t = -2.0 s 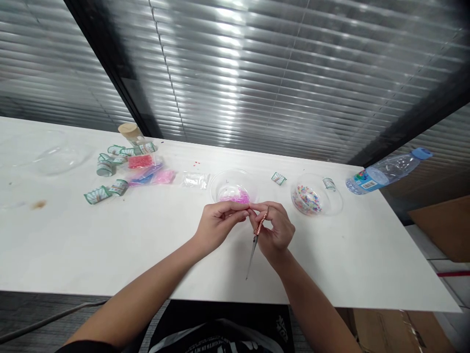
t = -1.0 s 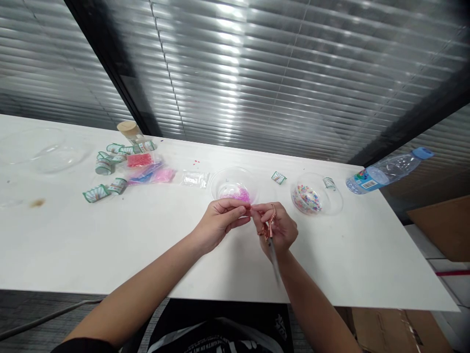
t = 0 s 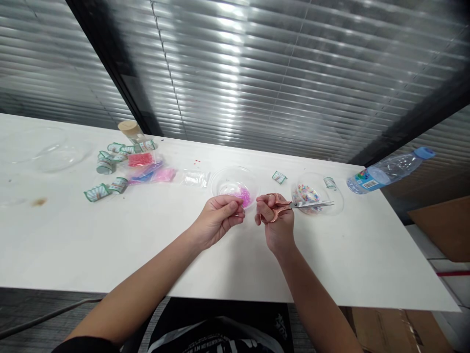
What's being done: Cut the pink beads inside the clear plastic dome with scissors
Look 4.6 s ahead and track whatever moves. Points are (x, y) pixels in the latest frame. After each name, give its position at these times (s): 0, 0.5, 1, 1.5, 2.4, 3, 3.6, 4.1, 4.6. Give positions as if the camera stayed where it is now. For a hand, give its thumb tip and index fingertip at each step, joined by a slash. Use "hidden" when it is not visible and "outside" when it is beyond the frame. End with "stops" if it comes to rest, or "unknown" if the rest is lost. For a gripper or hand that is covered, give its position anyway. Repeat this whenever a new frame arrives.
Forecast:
rose-gold scissors: (292, 205) (291, 205) (291, 203) (289, 203) (279, 202) (274, 203) (271, 204) (271, 200) (274, 195)
left hand: (238, 202)/(239, 206) (238, 205)/(239, 208) (239, 205)/(238, 202) (232, 195)/(230, 187) (241, 211)/(245, 209) (239, 212)/(244, 211) (237, 212)/(242, 212) (234, 203)/(236, 203) (217, 184)/(218, 184)
right hand: (256, 202)/(269, 208) (257, 202)/(269, 208) (256, 202)/(269, 207) (255, 203)/(267, 208) (248, 209)/(259, 213) (245, 211)/(255, 217) (242, 213)/(249, 216) (244, 208)/(254, 213) (250, 199)/(258, 205)

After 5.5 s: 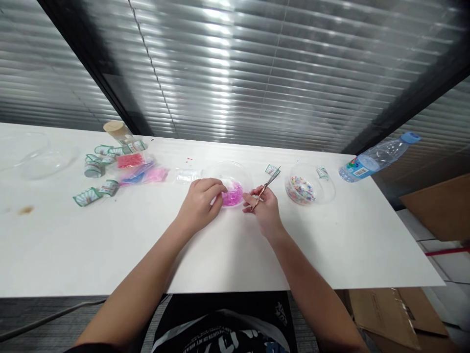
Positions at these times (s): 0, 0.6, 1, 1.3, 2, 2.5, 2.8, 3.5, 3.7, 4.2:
rose-gold scissors: (264, 187) (257, 190) (259, 189) (263, 188) (265, 187) (265, 187) (266, 187) (270, 184) (280, 183) (269, 180)
clear plastic dome with pink beads: (229, 185) (219, 194) (220, 194) (223, 194) stops
left hand: (219, 193)/(226, 194) (223, 206)/(226, 207) (222, 201)/(226, 203) (223, 198)/(226, 200) (217, 188)/(217, 187) (213, 184)/(210, 184) (214, 184)/(212, 184) (210, 181)/(210, 179) (208, 182)/(211, 181) (207, 184)/(210, 182)
right hand: (243, 193)/(255, 193) (234, 204)/(245, 203) (237, 200)/(247, 200) (241, 197)/(252, 198) (244, 195)/(254, 196) (244, 194)/(254, 196) (244, 194)/(254, 195) (250, 189)/(257, 190) (257, 185)/(263, 185) (255, 187)/(257, 182)

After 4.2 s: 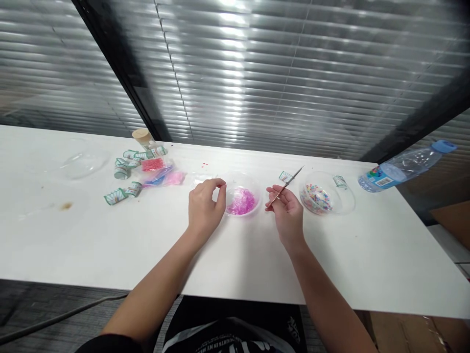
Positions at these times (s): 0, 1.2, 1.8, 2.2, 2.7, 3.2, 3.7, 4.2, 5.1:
rose-gold scissors: (284, 186) (265, 202) (260, 191) (248, 201) (245, 200) (264, 197) (258, 202) (249, 215) (249, 214)
left hand: (223, 188)/(225, 186) (233, 194)/(237, 194) (242, 204)/(245, 202) (251, 219)/(262, 219) (249, 218)/(262, 215) (226, 192)/(232, 191) (234, 194)/(238, 193) stops
right hand: (270, 193)/(272, 188) (253, 209)/(267, 211) (260, 206)/(263, 209) (255, 211)/(255, 206) (256, 213)/(259, 199) (255, 208)/(257, 204) (247, 212)/(253, 217) (235, 230)/(248, 229) (237, 226)/(250, 228)

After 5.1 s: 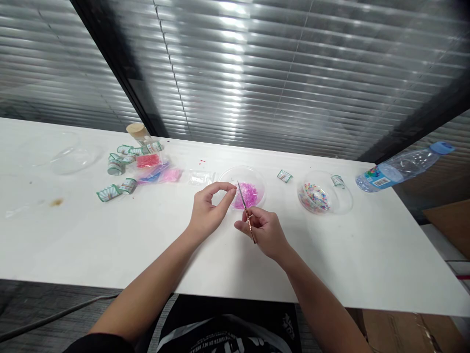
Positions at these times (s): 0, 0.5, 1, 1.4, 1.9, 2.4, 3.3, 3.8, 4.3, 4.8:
left hand: (235, 191)/(235, 192) (234, 191)/(234, 196) (236, 192)/(235, 197) (237, 192)/(236, 198) (237, 191)/(237, 197) (237, 191)/(237, 197) (234, 190)/(234, 197) stops

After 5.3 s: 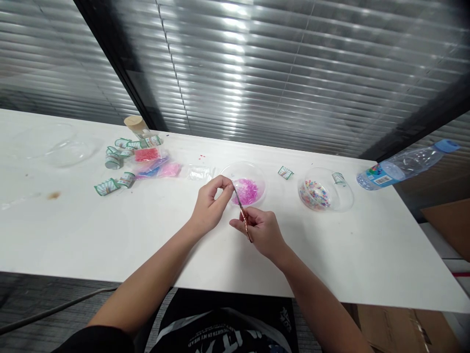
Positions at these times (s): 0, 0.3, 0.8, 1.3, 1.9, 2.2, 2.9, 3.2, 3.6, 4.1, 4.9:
rose-gold scissors: (242, 210) (242, 210) (242, 211) (242, 210) (243, 211) (247, 208) (277, 188) stops
left hand: (232, 186)/(231, 194) (232, 186)/(232, 194) (234, 186)/(233, 196) (234, 188)/(233, 198) (233, 189)/(234, 198) (231, 187)/(230, 196) (226, 184)/(224, 201) (229, 183)/(230, 195) (230, 181)/(234, 190) (230, 182)/(234, 190) (233, 185)/(236, 185)
right hand: (229, 223)/(249, 229) (230, 223)/(250, 230) (228, 224)/(248, 231) (229, 222)/(249, 231) (229, 221)/(247, 230) (234, 215)/(248, 226) (267, 188)/(268, 202) stops

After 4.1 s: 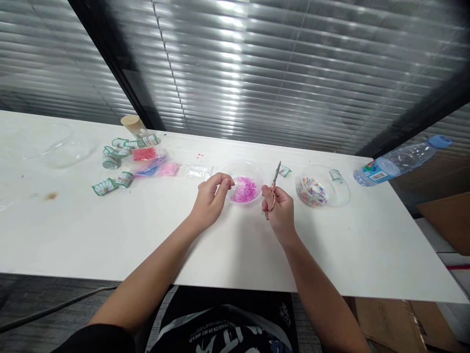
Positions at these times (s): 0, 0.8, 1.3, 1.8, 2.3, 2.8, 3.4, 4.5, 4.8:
rose-gold scissors: (274, 185) (275, 186) (274, 185) (262, 195) (264, 193) (259, 197) (253, 201) (248, 204) (247, 204)
clear plastic dome with pink beads: (243, 183) (243, 183) (243, 183) (240, 184) (239, 188) (232, 185) (230, 181) (225, 178) (227, 178)
left hand: (228, 180)/(232, 187) (231, 183)/(234, 183) (227, 182)/(231, 186) (222, 178)/(215, 162) (222, 178)/(216, 165) (209, 168)/(212, 169) (208, 170)/(212, 165) (200, 169)/(202, 163) (203, 171)/(205, 165)
right hand: (263, 186)/(265, 200) (262, 186)/(266, 196) (261, 187)/(265, 196) (254, 195)/(259, 207) (256, 202)/(261, 206) (261, 198)/(255, 209) (255, 194)/(252, 215) (249, 200)/(250, 219) (246, 199)/(247, 218)

